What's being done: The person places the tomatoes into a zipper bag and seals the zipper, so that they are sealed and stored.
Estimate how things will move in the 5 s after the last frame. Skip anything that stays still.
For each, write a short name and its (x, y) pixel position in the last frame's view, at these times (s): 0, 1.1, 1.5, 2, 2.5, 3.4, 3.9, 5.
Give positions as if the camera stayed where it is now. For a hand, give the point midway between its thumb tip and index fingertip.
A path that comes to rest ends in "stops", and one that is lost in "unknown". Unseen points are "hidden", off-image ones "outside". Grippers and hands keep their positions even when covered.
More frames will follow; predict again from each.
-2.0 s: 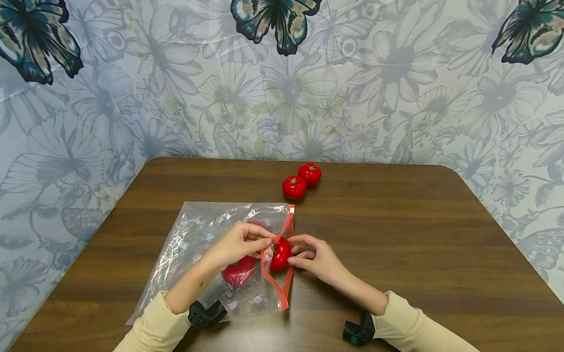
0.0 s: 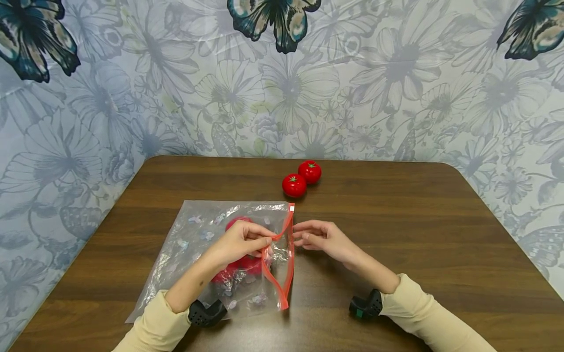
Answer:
red tomato: (294, 186) (293, 186) (292, 186) (294, 188) (306, 192) (315, 207) (310, 223) (287, 245)
right hand: (297, 233) (299, 184) (293, 184) (296, 187) (308, 192) (318, 208) (313, 225) (290, 246)

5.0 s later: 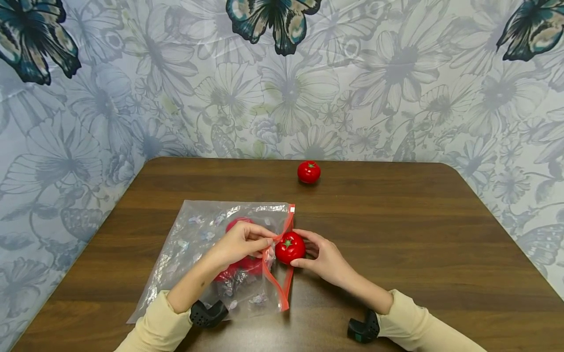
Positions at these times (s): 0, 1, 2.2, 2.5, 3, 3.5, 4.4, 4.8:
red tomato: (289, 248) (286, 251) (254, 256) (258, 260) stops
right hand: (291, 249) (297, 252) (276, 259) (279, 258) (301, 226) (312, 189) (311, 169) (310, 169)

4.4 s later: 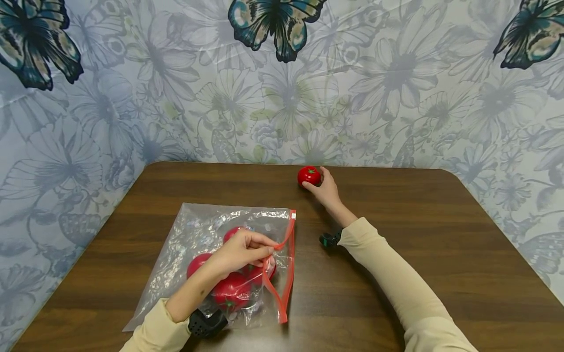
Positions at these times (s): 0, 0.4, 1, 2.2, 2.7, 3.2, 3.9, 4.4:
red tomato: (309, 177) (310, 177) (312, 180) (321, 225) (307, 249) (297, 258) (292, 259) (291, 258)
right hand: (312, 174) (310, 174) (312, 177) (321, 225) (307, 249) (295, 259) (292, 258) (300, 258)

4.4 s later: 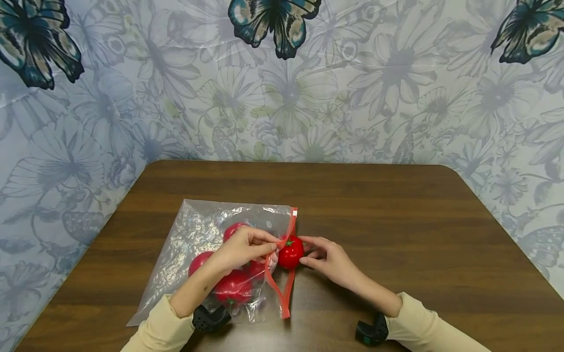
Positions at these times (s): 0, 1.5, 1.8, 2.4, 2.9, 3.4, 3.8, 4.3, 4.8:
clear zipper bag with red seal: (221, 259) (222, 260) (222, 260) (225, 264) (230, 268) (233, 265) (244, 270) (273, 262) (306, 256)
red tomato: (233, 286) (233, 286) (233, 286) (233, 286) (233, 286) (233, 286) (255, 298) (303, 282) (345, 268)
red tomato: (260, 264) (260, 264) (260, 264) (260, 264) (260, 264) (260, 264) (258, 262) (283, 265) (319, 269)
red tomato: (290, 252) (267, 233) (267, 233) (267, 233) (267, 233) (267, 233) (264, 232) (248, 255) (275, 262)
red tomato: (204, 266) (204, 266) (204, 266) (204, 266) (204, 266) (204, 266) (224, 285) (270, 300) (329, 303)
red tomato: (236, 236) (236, 236) (236, 236) (236, 236) (236, 236) (236, 236) (235, 241) (233, 294) (291, 309)
left hand: (278, 248) (279, 247) (279, 247) (283, 249) (286, 187) (288, 214) (271, 199) (243, 184) (231, 196)
right hand: (299, 252) (290, 246) (296, 270) (283, 329) (285, 337) (284, 332) (311, 308) (357, 255) (396, 212)

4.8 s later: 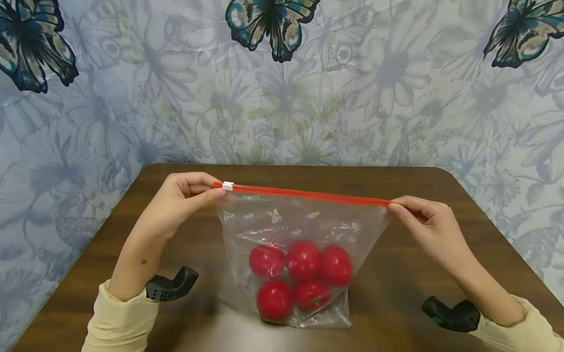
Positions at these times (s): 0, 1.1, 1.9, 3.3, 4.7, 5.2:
clear zipper bag with red seal: (298, 254) (295, 242) (292, 244) (283, 244) (285, 252) (282, 249)
red tomato: (336, 266) (333, 257) (332, 252) (316, 250) (325, 255) (325, 259)
red tomato: (303, 260) (300, 261) (298, 260) (287, 255) (290, 262) (289, 263)
red tomato: (267, 261) (248, 288) (247, 292) (239, 292) (239, 296) (236, 291)
red tomato: (311, 293) (316, 292) (318, 291) (301, 286) (310, 294) (309, 295)
red tomato: (275, 300) (281, 295) (282, 296) (267, 291) (274, 301) (272, 298)
left hand: (224, 194) (225, 183) (233, 184) (235, 187) (225, 188) (219, 185)
right hand: (389, 211) (388, 184) (278, 175) (241, 186) (280, 197) (319, 197)

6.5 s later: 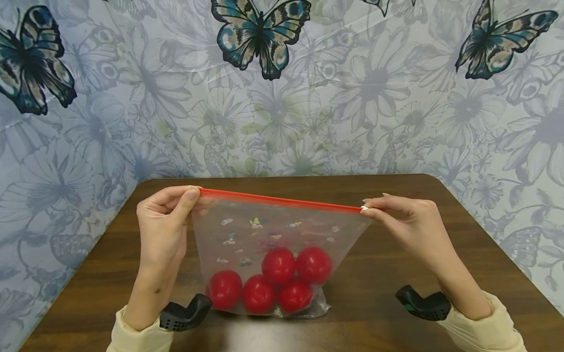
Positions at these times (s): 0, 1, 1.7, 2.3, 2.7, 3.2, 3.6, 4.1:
clear zipper bag with red seal: (271, 252) (260, 240) (255, 234) (260, 225) (264, 215) (281, 208) (301, 219) (306, 225)
red tomato: (314, 265) (299, 262) (286, 269) (295, 255) (299, 241) (304, 232) (315, 240) (317, 245)
red tomato: (279, 266) (266, 257) (257, 256) (265, 247) (270, 236) (279, 226) (296, 223) (301, 226)
red tomato: (224, 289) (217, 268) (211, 257) (216, 256) (224, 248) (232, 234) (251, 217) (261, 211)
red tomato: (295, 295) (281, 284) (266, 290) (274, 281) (282, 266) (284, 256) (290, 253) (288, 254)
red tomato: (259, 293) (247, 277) (234, 272) (242, 267) (252, 256) (257, 246) (268, 233) (273, 230)
left hand: (197, 190) (168, 173) (194, 150) (204, 149) (204, 147) (209, 145) (201, 174) (205, 201)
right hand: (366, 212) (343, 213) (338, 208) (342, 189) (341, 174) (349, 173) (372, 210) (375, 253)

